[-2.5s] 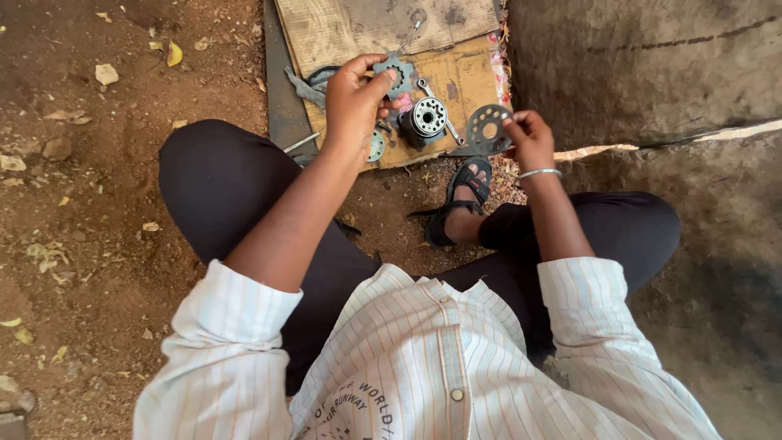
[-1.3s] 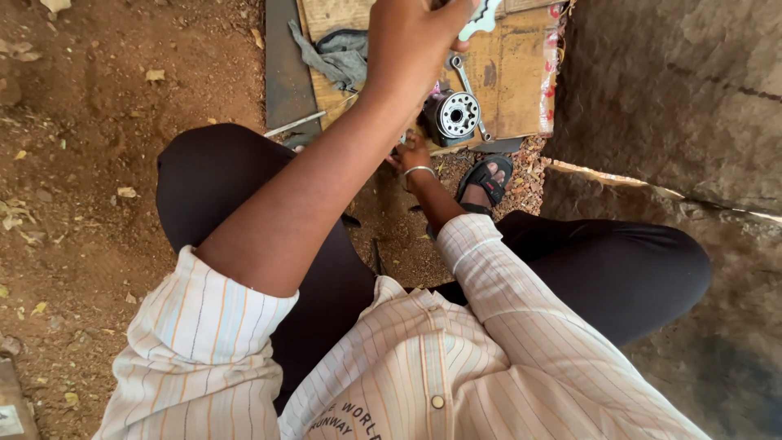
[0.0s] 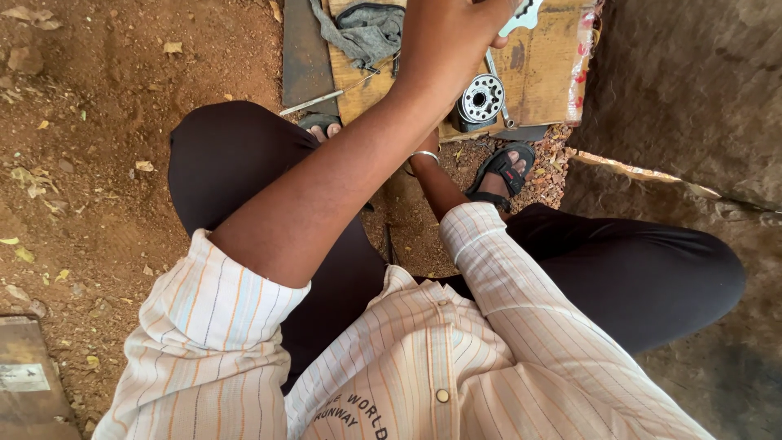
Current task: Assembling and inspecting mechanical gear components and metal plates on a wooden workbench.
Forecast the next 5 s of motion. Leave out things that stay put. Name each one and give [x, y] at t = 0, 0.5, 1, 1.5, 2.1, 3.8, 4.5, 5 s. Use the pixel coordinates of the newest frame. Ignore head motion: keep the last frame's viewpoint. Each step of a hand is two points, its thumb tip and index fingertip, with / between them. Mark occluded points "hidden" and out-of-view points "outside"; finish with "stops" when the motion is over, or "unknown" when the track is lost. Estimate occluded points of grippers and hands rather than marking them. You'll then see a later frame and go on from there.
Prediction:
star-shaped metal gear with shaft: [523, 12] [501, 25] [489, 43] [499, 46] [487, 51] hidden hidden [468, 58]
left hand: outside/[505, 13] [490, 3]/[489, 8] [484, 31]/[485, 31] [497, 28]/[493, 31] [483, 36]/[479, 52] [487, 41]/[475, 61] [484, 43]/[473, 64] [470, 39]/[469, 48]
right hand: [404, 120]/[413, 114] [400, 121]/[429, 112] [380, 136]/[401, 99] [374, 139]/[399, 100] [375, 132]/[399, 103] [442, 140]/[465, 90] [438, 133]/[474, 87] [432, 133]/[473, 93]

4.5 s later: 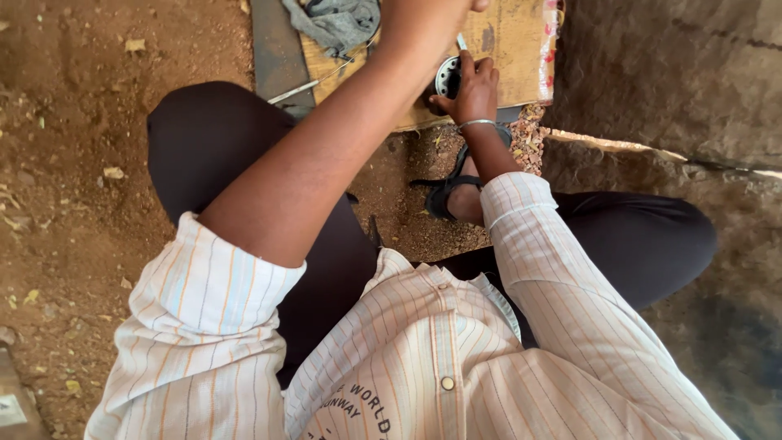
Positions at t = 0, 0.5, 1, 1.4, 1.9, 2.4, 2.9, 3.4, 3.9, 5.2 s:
star-shaped metal gear with shaft: hidden [467, 4] [472, 6] [478, 5] outside [476, 12] [478, 21] [482, 25] [481, 28] [489, 29]
left hand: outside/[473, 8] outside outside outside outside [485, 9]/outside [487, 17]/outside [490, 20]/[484, 3] [489, 22]/[486, 6] [497, 26]/[493, 7]
right hand: [435, 101]/[468, 49] [429, 102]/[467, 56] [422, 109]/[467, 59] [441, 118]/[473, 64] [429, 124]/[459, 68] [424, 118]/[457, 68] [425, 118]/[456, 70] [424, 122]/[452, 71] [424, 123]/[448, 72] [416, 121]/[451, 78]

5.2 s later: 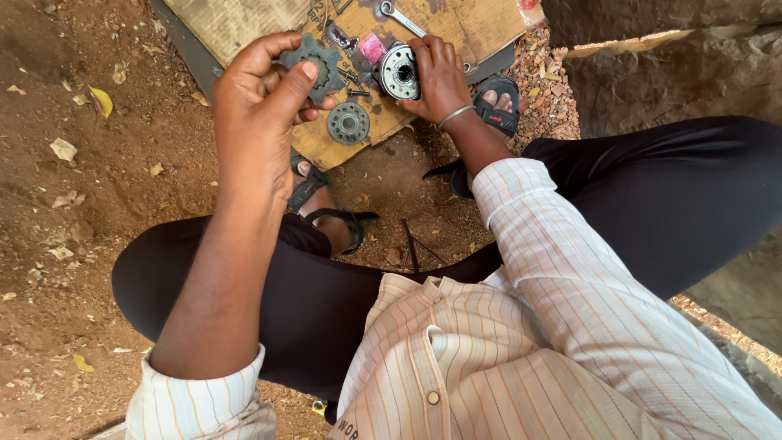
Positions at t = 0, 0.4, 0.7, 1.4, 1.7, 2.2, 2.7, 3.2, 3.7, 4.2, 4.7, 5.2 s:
star-shaped metal gear with shaft: [312, 68] [312, 69] [314, 70] [319, 83] [317, 84] [317, 84] [320, 78] [367, 107] [391, 130] [425, 58] [435, 80] [425, 80]
left hand: [313, 65]/[306, 39] [313, 65]/[307, 41] [314, 66]/[310, 43] [320, 77]/[310, 54] [318, 81]/[309, 55] [320, 80]/[309, 54] [322, 73]/[313, 44] [363, 102]/[362, 70] [365, 101]/[380, 106] [293, 79]/[296, 71] [272, 167]/[253, 134] [375, 264]/[358, 234]
right hand: [402, 104]/[414, 40] [401, 103]/[416, 41] [401, 103]/[414, 42] [396, 100]/[415, 38] [397, 101]/[415, 39] [396, 99]/[416, 38] [409, 72]/[439, 19] [373, 143]/[359, 95] [400, 131]/[394, 110] [427, 59]/[428, 44] [436, 72]/[428, 56] [428, 76]/[420, 59]

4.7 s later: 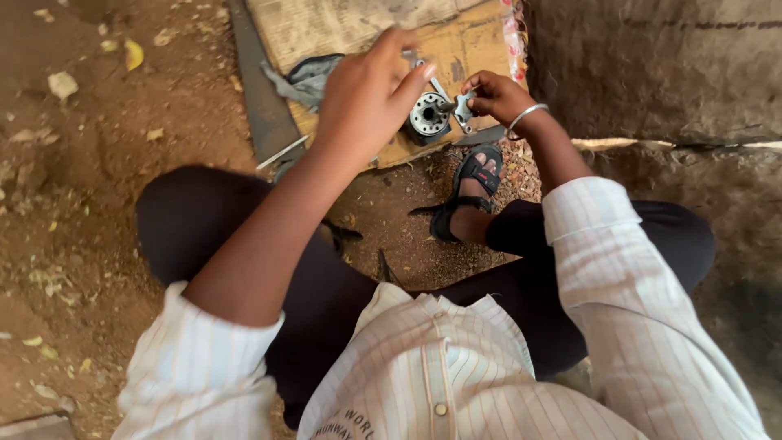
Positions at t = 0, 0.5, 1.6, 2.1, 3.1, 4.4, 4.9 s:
star-shaped metal gear with shaft: [464, 108] [459, 102] [444, 117] [442, 121] [439, 115] [432, 116] [428, 106]
left hand: [431, 68]/[418, 44] [423, 209]/[406, 186] [433, 213]/[420, 190] [436, 208]/[427, 192] [430, 201]/[432, 193] stops
right hand: [469, 101]/[465, 90] [460, 103]/[457, 91] [449, 117]/[454, 110] [447, 121]/[452, 112] [441, 117]/[448, 108] [432, 118]/[447, 102] [420, 131]/[443, 77]

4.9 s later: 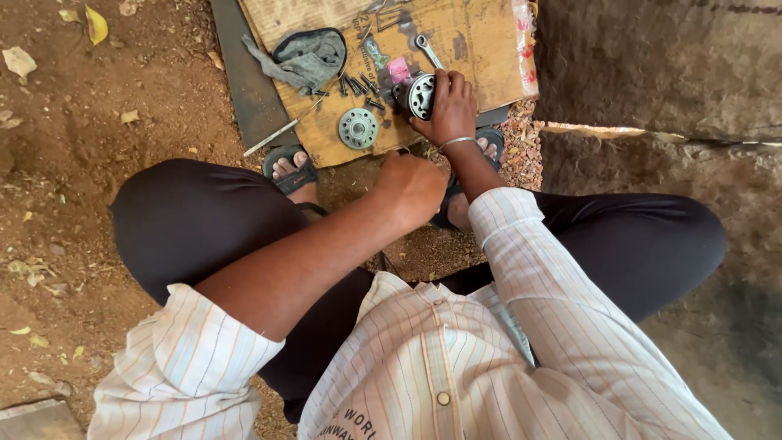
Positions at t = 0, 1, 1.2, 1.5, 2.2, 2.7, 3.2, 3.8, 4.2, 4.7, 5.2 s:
star-shaped metal gear with shaft: [425, 97] [425, 97] [425, 97] [425, 97] [424, 95] [422, 94] [426, 94] [441, 86] [490, 77] [542, 116] [554, 96]
thick metal ring with lobed bore and bolt holes: [425, 97] [425, 97] [425, 97] [425, 97] [425, 97] [425, 97] [425, 97] [425, 97] [425, 97] [448, 88] [447, 90]
left hand: [428, 192]/[427, 185] [430, 191]/[428, 190] [429, 191]/[427, 190] [417, 183]/[416, 182] [422, 183]/[420, 187] [424, 182]/[420, 185] [424, 177]/[422, 182] [420, 177]/[419, 177] [397, 141]/[394, 129] [439, 124]/[448, 56] [430, 117]/[436, 58]
right hand: [415, 121]/[440, 65] [413, 117]/[440, 65] [414, 117]/[439, 62] [427, 103]/[450, 68] [422, 109]/[423, 85] [425, 108]/[425, 83] [431, 104]/[432, 76] [440, 97]/[442, 70] [483, 88]/[487, 59] [532, 133]/[540, 97] [542, 114]/[559, 71]

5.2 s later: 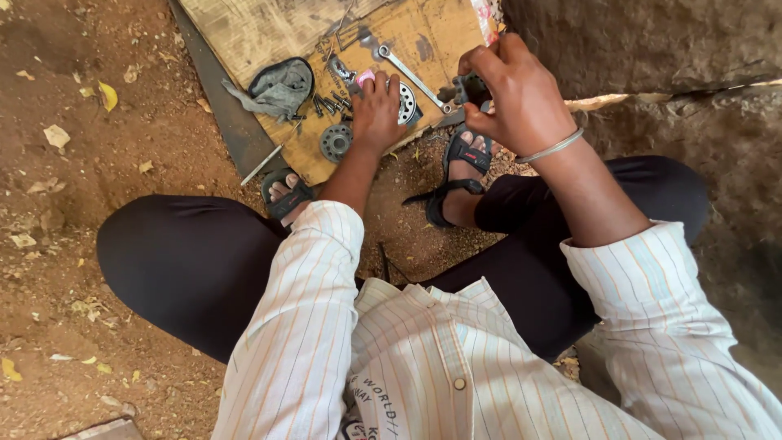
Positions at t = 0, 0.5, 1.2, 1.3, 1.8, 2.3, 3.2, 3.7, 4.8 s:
star-shaped metal gear with shaft: [473, 90] [476, 93] [425, 95] [419, 100] [416, 104] [414, 107] hidden hidden hidden
thick metal ring with lobed bore and bolt holes: [401, 104] [397, 105] [291, 83] [295, 75] [335, 58] [347, 53] [352, 50] [359, 49] [362, 52]
left hand: [401, 130]/[392, 76] [392, 131]/[381, 78] [327, 118]/[257, 43] [342, 106]/[277, 41] [361, 80]/[329, 56] [365, 75]/[340, 62] [371, 72]/[344, 52] [376, 72]/[353, 48] [377, 78]/[355, 56]
right hand: [470, 108]/[467, 67] [472, 108]/[468, 70] [423, 109]/[416, 83] [416, 114]/[410, 88] [417, 116]/[410, 90] [418, 117]/[408, 86] [402, 118]/[395, 94] [396, 117]/[392, 96] [412, 86]/[426, 62]

